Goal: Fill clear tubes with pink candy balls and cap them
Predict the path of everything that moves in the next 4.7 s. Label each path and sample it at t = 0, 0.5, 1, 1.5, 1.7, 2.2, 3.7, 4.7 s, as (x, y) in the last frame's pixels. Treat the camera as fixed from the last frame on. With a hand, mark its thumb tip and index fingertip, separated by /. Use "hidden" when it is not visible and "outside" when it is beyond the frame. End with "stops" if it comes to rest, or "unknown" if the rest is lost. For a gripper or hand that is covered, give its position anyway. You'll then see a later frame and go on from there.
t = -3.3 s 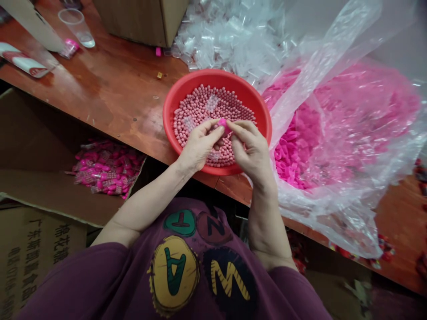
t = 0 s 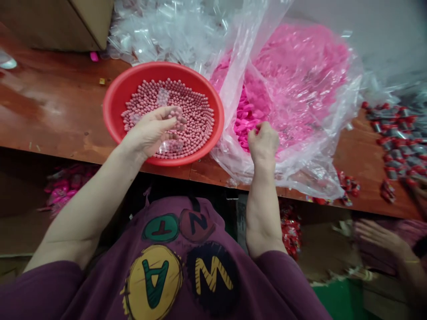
clear plastic tube: (176, 116) (180, 124) (179, 122) (180, 123) (179, 125) (176, 134) (174, 124) (177, 128)
pink plastic cap: (257, 130) (196, 112) (177, 113) (191, 118) (188, 121) (190, 129) (176, 119) (180, 123)
left hand: (180, 121)/(181, 113) (181, 130)/(182, 118) (180, 123)/(182, 117) (180, 122)/(181, 116) (179, 123)/(183, 118) (182, 125)/(179, 132) (180, 118)/(181, 118) (186, 121)/(186, 117)
right hand: (251, 129)/(250, 128) (210, 119)/(208, 109) (179, 110)/(187, 111) (189, 122)/(189, 113) (187, 126)/(183, 117) (195, 132)/(181, 128) (185, 123)/(181, 111) (172, 138)/(175, 116)

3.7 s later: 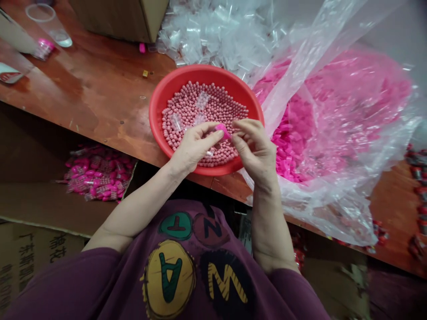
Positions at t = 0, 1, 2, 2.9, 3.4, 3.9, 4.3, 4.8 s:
clear plastic tube: (202, 100) (202, 100) (202, 99) (214, 102) (222, 108) (232, 116) (214, 121) (212, 129)
pink plastic cap: hidden hidden hidden hidden hidden (349, 144) (294, 135) (286, 123)
left hand: (226, 130)/(228, 130) (230, 133)/(230, 129) (205, 103)/(199, 104) (211, 108)/(210, 104) (223, 129)/(228, 127) (232, 127)/(239, 118) (213, 128)/(217, 121) (213, 125)/(218, 120)
right hand: (231, 137)/(230, 124) (208, 146)/(218, 126) (234, 147)/(225, 142) (264, 151)/(271, 137) (288, 148)/(291, 140) (331, 142)/(349, 127) (286, 134)/(289, 127) (274, 134)/(278, 125)

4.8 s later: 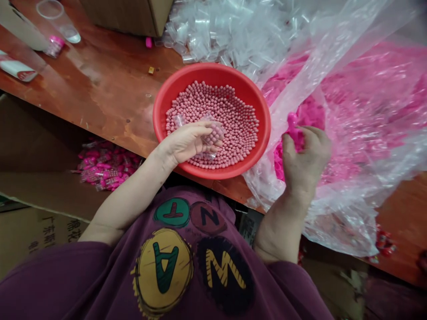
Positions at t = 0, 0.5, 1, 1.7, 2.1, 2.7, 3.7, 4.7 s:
clear plastic tube: (214, 133) (209, 126) (211, 128) (210, 132) (213, 129) (210, 129) stops
pink plastic cap: (294, 127) (217, 118) (220, 114) (216, 122) (235, 124) (215, 124) stops
left hand: (215, 129)/(220, 125) (213, 126)/(215, 121) (211, 133)/(216, 120) (215, 127)/(212, 127) (217, 130)/(213, 124) (214, 131)/(213, 125) (213, 128)/(210, 124) (216, 128)/(214, 122)
right hand: (281, 137)/(285, 129) (219, 136)/(219, 117) (224, 131)/(223, 110) (226, 136)/(219, 116) (238, 119)/(229, 106) (219, 127)/(213, 117) (219, 129)/(213, 121) (227, 129)/(232, 114)

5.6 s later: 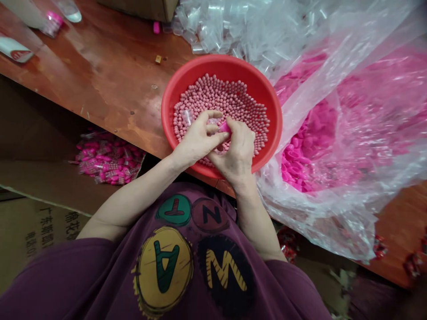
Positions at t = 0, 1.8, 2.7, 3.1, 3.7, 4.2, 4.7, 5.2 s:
clear plastic tube: hidden hidden (229, 146) (222, 138) (229, 143) (233, 139) (231, 140) (227, 137)
pink plastic cap: hidden hidden hidden hidden (308, 158) (242, 133) (236, 132) (236, 132)
right hand: (210, 141)/(222, 117) (275, 133)/(270, 125) (239, 146)/(236, 139) (240, 144)/(241, 143) (297, 154)/(300, 149) (243, 143)/(240, 126) (242, 137)/(234, 129) (240, 135)/(235, 132)

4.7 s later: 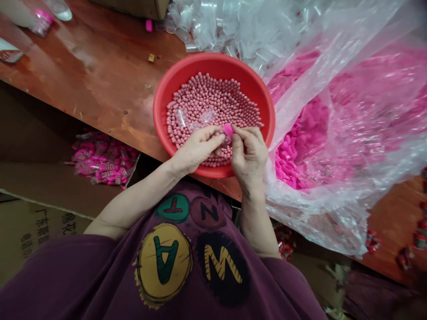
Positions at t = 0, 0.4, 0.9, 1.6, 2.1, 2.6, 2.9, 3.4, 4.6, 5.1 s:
clear plastic tube: (223, 139) (220, 135) (219, 134) (221, 140) (210, 130) hidden hidden hidden hidden hidden
pink plastic cap: (228, 131) (228, 130) (228, 130) (226, 134) (215, 122) hidden hidden hidden hidden hidden
clear plastic tube: hidden hidden hidden hidden hidden (198, 141) hidden hidden (219, 135) (217, 135)
left hand: (231, 134)/(229, 137) (228, 136)/(230, 137) (230, 128)/(229, 128) (234, 137)/(229, 136) (217, 121)/(214, 116) unknown
right hand: (234, 136)/(227, 128) (233, 133)/(227, 131) (239, 129)/(250, 115) (212, 144)/(222, 127) (205, 147)/(230, 113) (213, 120)/(201, 110) (218, 122)/(212, 115) (253, 140)/(245, 128) (234, 128)/(226, 121) (234, 126)/(230, 120)

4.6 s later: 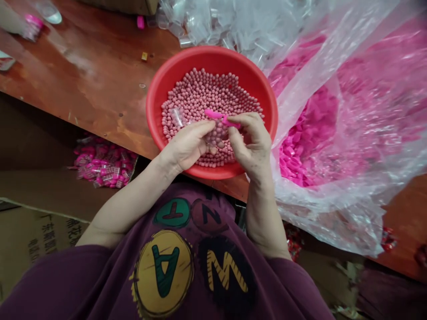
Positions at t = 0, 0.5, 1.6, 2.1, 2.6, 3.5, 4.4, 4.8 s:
pink plastic cap: (222, 118) (220, 115) (237, 107) (233, 108) (219, 121) (213, 121) (212, 121) (214, 117)
left hand: (217, 120)/(222, 127) (216, 121)/(221, 126) (218, 144)/(226, 120) (217, 126)/(223, 125) (216, 127)/(220, 129) (217, 125)/(220, 122) (218, 131)/(213, 121) (216, 129)/(211, 116)
right hand: (231, 126)/(223, 119) (231, 124)/(227, 117) (244, 116)/(242, 112) (242, 119)/(239, 112) (231, 123)/(227, 121) (224, 127)/(221, 126) (222, 128)/(219, 126) (227, 125)/(220, 123)

